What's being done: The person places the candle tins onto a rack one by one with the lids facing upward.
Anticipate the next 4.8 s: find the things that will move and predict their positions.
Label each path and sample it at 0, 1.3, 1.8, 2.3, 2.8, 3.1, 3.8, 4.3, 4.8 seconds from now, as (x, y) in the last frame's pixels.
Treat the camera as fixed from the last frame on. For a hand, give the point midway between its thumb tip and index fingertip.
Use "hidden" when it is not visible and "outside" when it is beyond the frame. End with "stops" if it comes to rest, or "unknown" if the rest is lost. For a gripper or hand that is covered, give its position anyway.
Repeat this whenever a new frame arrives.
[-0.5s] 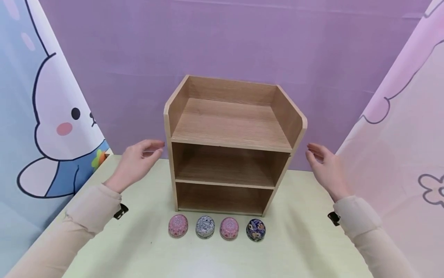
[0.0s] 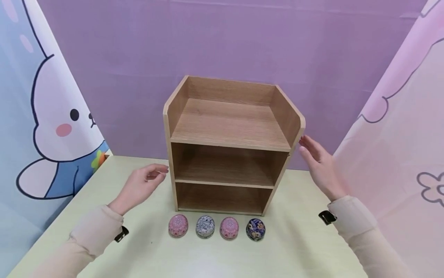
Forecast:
pink patterned candle tin: (178, 225) (178, 225) (178, 225) (178, 225) hidden hidden hidden (178, 222) (181, 210)
left hand: (165, 172) (181, 207) (184, 220) (181, 228) (182, 227) (185, 226) (179, 225) (174, 215) (180, 208)
right hand: (300, 140) (287, 137) stops

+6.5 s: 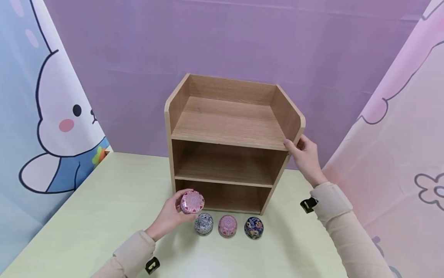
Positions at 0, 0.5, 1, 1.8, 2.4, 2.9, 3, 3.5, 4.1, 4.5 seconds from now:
pink patterned candle tin: (192, 202) (192, 204) (192, 206) (201, 194) (222, 159) (233, 148) (235, 143) (247, 130) (260, 122) (268, 120)
left hand: (194, 203) (194, 205) (195, 207) (204, 195) (226, 161) (236, 148) (239, 144) (251, 131) (263, 122) (270, 121)

